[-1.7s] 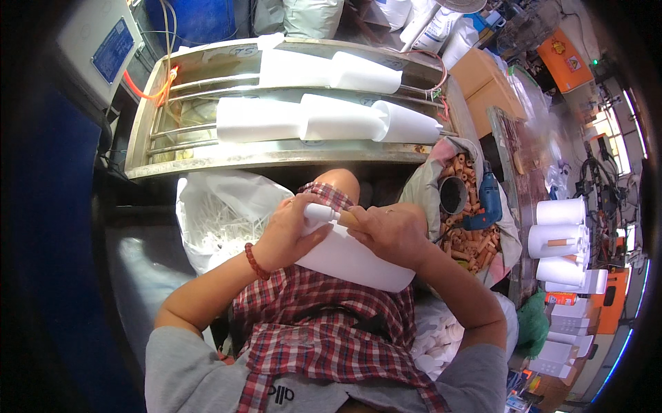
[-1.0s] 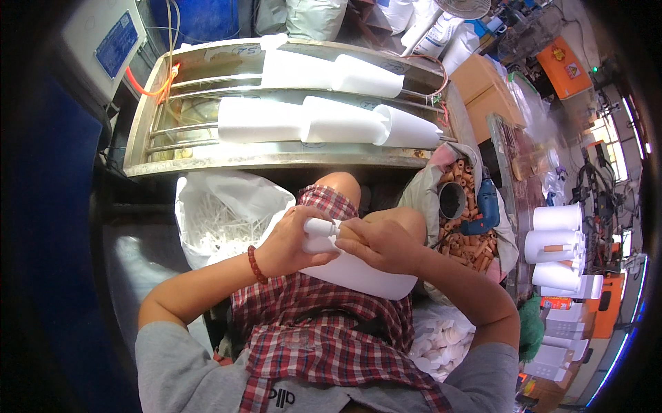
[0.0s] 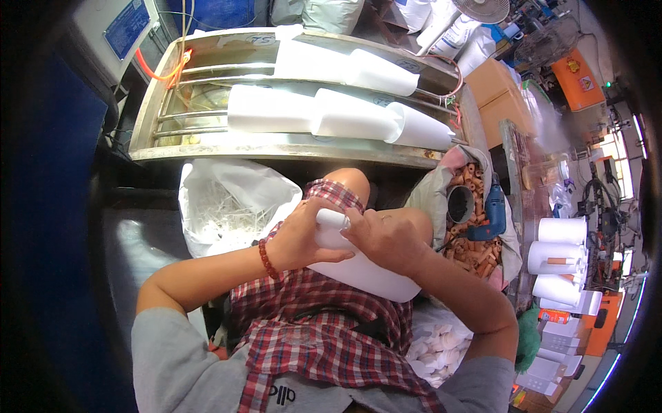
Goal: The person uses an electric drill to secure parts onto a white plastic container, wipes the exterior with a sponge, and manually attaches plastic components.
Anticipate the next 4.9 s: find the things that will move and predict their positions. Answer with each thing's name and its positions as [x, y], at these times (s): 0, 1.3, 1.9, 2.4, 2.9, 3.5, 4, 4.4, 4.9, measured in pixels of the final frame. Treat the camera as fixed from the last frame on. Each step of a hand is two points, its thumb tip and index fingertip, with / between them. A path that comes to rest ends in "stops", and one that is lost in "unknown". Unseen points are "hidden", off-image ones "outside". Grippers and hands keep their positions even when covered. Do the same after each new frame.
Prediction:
white plastic pitcher: [357, 268] [356, 268] [365, 265] [335, 234] [323, 220] [321, 219] [326, 213] [330, 209] [326, 205]
wooden handle: [357, 223] hidden hidden [323, 181] [323, 162] [324, 158] [326, 151] [333, 150] [312, 158]
left hand: [346, 255]/[336, 208] [353, 247]/[341, 204] [326, 253]/[321, 202] [292, 211]/[282, 197] [288, 183]/[281, 174] [303, 175]/[290, 171] [312, 174]/[296, 170] [324, 171]/[306, 165] [317, 172]/[308, 164]
right hand: [350, 235]/[354, 213] [344, 228]/[364, 216] [334, 237]/[334, 219] [448, 242]/[447, 232] [526, 302]/[529, 301] [531, 295]/[532, 297] [535, 298]/[533, 302] [533, 297]/[535, 304] [540, 332]/[538, 331]

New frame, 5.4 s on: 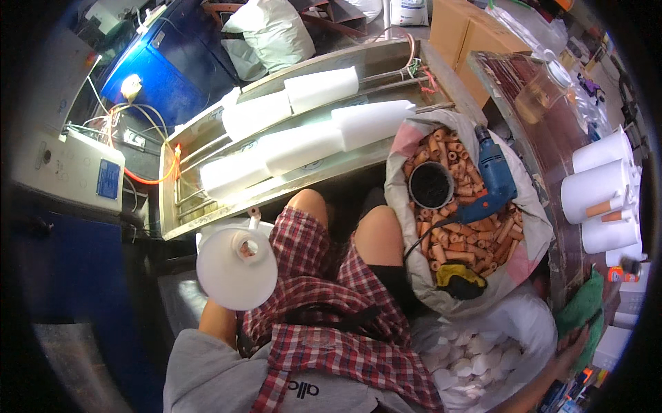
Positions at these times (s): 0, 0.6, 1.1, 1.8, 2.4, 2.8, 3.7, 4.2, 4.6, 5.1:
white plastic pitcher: [238, 266] [240, 244] [233, 246] [230, 240] [252, 222] [276, 248] [291, 261] [299, 257] [302, 252] [287, 201]
wooden handle: [254, 214] [251, 200] [252, 200] [245, 197] [258, 201] [274, 206] [262, 210] [282, 212] [297, 218] [271, 222]
black-handled mallet: hidden [328, 196] [248, 206] [228, 185] [361, 193] [518, 274] [517, 260] [514, 267] stops
left hand: [244, 222]/[252, 217] [241, 215]/[254, 211] [239, 225]/[254, 221] [240, 212]/[256, 207] [225, 219]/[243, 211] [234, 247]/[224, 243] [231, 248]/[231, 234] [247, 250]/[238, 205] [293, 239]/[300, 201] [246, 193]/[252, 203]
right hand: [584, 329]/[581, 328] [363, 246]/[367, 231] [280, 236]/[286, 221] [260, 228]/[276, 220] [380, 249]/[394, 231] [526, 294]/[538, 277] [527, 305]/[536, 296] [438, 380]/[456, 369] [434, 382]/[453, 365] [450, 333]/[483, 309]

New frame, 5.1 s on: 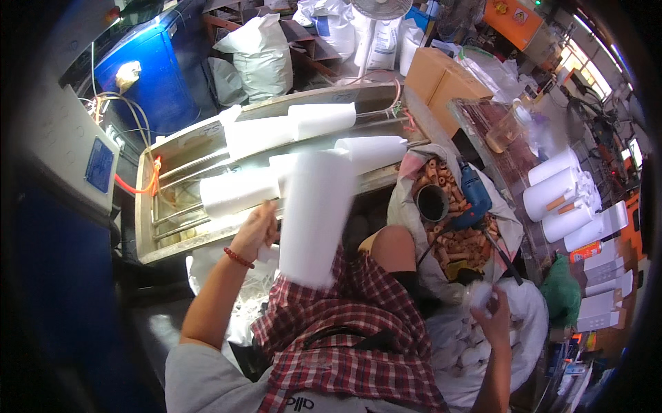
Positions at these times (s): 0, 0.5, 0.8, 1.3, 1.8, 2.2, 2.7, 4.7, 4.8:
white plastic pitcher: [316, 217] [289, 196] [309, 204] [300, 201] [309, 204] [310, 206] [319, 256] [334, 286] [334, 286]
wooden handle: [299, 236] [273, 241] [285, 245] [284, 245] [285, 248] [288, 252] hidden [315, 256] [315, 256]
round white plastic lid: [479, 295] [338, 223] [356, 227] [360, 219] [366, 225] [367, 229] hidden hidden hidden
blue electric drill: [473, 194] [473, 194] [473, 194] [473, 194] [473, 194] [473, 194] [473, 194] [409, 260] [406, 260]
left hand: [272, 208]/[275, 220] [272, 229]/[278, 229] [288, 236]/[294, 236] [288, 235]/[299, 230] [289, 238]/[299, 233] [296, 244]/[299, 240] [282, 238]/[284, 243] [302, 210]/[303, 213] [301, 212]/[302, 215]
right hand: [470, 311]/[489, 287] [340, 250]/[356, 202] [352, 252]/[364, 207] [358, 244]/[377, 200] [366, 248]/[382, 208] [360, 252]/[368, 240] [422, 258]/[412, 264] [432, 280]/[418, 278] [431, 280]/[417, 278]

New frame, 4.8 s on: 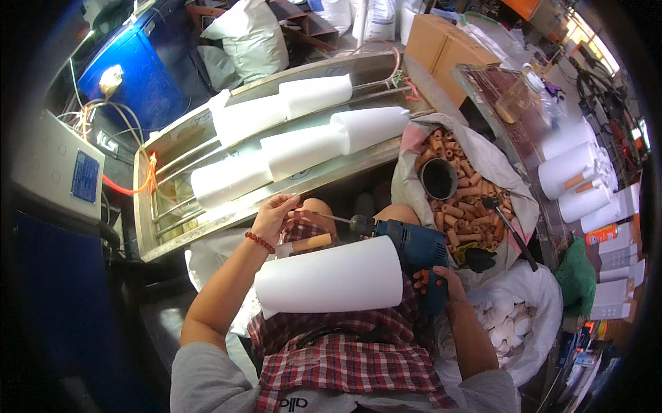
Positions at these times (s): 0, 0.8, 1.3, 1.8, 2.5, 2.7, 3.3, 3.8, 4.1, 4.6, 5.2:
white plastic pitcher: [329, 277] [329, 277] [329, 277] [286, 285] [296, 288] [299, 290] [313, 290] [316, 327] [332, 315] [349, 321] [357, 289]
wooden handle: [311, 243] [311, 243] [311, 243] [262, 247] [284, 241] [288, 241] [303, 242] [302, 276] [294, 269] [305, 277] [297, 281]
blue electric drill: [412, 246] [414, 243] [415, 244] [416, 245] [415, 247] [415, 247] [411, 247] [424, 262] [450, 254] [502, 172] [488, 174]
left hand: [295, 196]/[296, 199] [306, 206]/[303, 202] [305, 219]/[296, 213] [263, 250]/[264, 248] [285, 245]/[285, 238] [289, 245]/[289, 238] [301, 248]/[298, 240] [302, 285]/[296, 273] [301, 285]/[297, 267] [325, 296]/[302, 284] [288, 276]/[276, 233]
right hand: [439, 268]/[425, 264] [439, 265]/[425, 266] [441, 265]/[425, 265] [445, 263]/[432, 259] [447, 265]/[431, 260] [446, 265]/[430, 261] [441, 267]/[428, 257] [453, 278]/[442, 262] [475, 279]/[464, 258] [503, 185]/[493, 185] [317, 283]/[310, 257]

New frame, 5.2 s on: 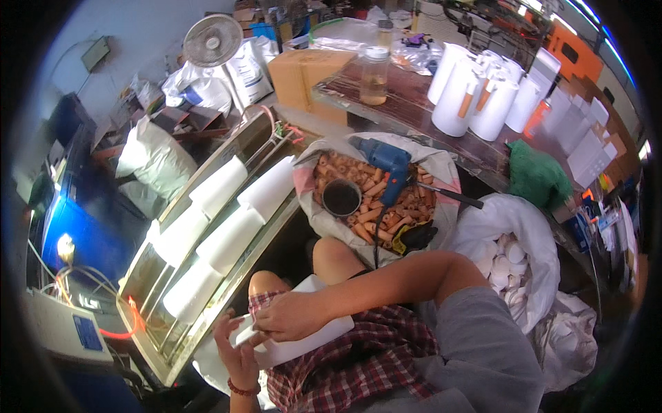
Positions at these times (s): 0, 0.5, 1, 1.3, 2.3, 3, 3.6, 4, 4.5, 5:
white plastic pitcher: [300, 328] [272, 357] [356, 159] [453, 112] [463, 100] stops
wooden handle: [259, 343] [255, 349] [413, 150] [468, 118] [465, 101] stops
white plastic pitcher: hidden outside hidden hidden outside [232, 410] outside [247, 375] [264, 378] [165, 356]
left hand: [244, 343]/[224, 316] [169, 361]/[169, 346] [195, 342]/[197, 337] [203, 326]/[205, 326] [258, 412]/[251, 408] [238, 404]/[236, 406] outside [219, 386]/[230, 379] [239, 384]/[248, 377] [151, 395]/[155, 386]
right hand: [275, 338]/[260, 321] [276, 350]/[275, 335] [398, 164]/[395, 171] [454, 114]/[448, 126] [465, 146]/[465, 146] [353, 192]/[346, 178] [270, 373]/[250, 367] [267, 390]/[236, 384] [274, 396]/[242, 392] [260, 367]/[242, 359]

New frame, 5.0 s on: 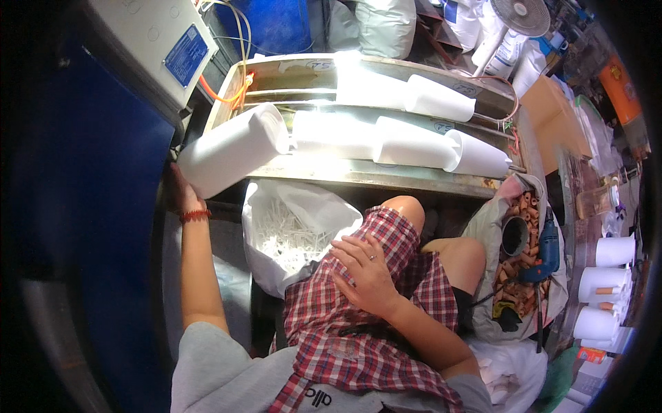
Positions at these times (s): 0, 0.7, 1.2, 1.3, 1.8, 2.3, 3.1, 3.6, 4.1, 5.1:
white plastic pitcher: [233, 151] [254, 141] [256, 132] stops
white plastic pitcher: [440, 99] [440, 99] [440, 99] [440, 99] [406, 92] [410, 64] [454, 127] [420, 134] [397, 134] [373, 162]
yellow and black sponge: [506, 315] [506, 315] [506, 315] [506, 315] [506, 315] [506, 315] [545, 271] [450, 99] [412, 102] [401, 258]
left hand: [173, 166]/[187, 161] [215, 125]/[216, 136] [406, 106]/[406, 85] [431, 110]/[440, 94] [442, 120]/[440, 113] [441, 49]/[427, 35] [437, 125]/[432, 112] [408, 137]/[395, 126] [384, 142]/[366, 128] [292, 146]/[323, 140]
right hand: [336, 273]/[335, 252] [356, 258]/[354, 243] [363, 251]/[358, 237] [358, 252]/[352, 239] [359, 253]/[360, 248] [396, 230]/[393, 217] [547, 280]/[552, 272] [450, 114]/[454, 105] [411, 114]/[411, 100] [423, 271]/[419, 263]

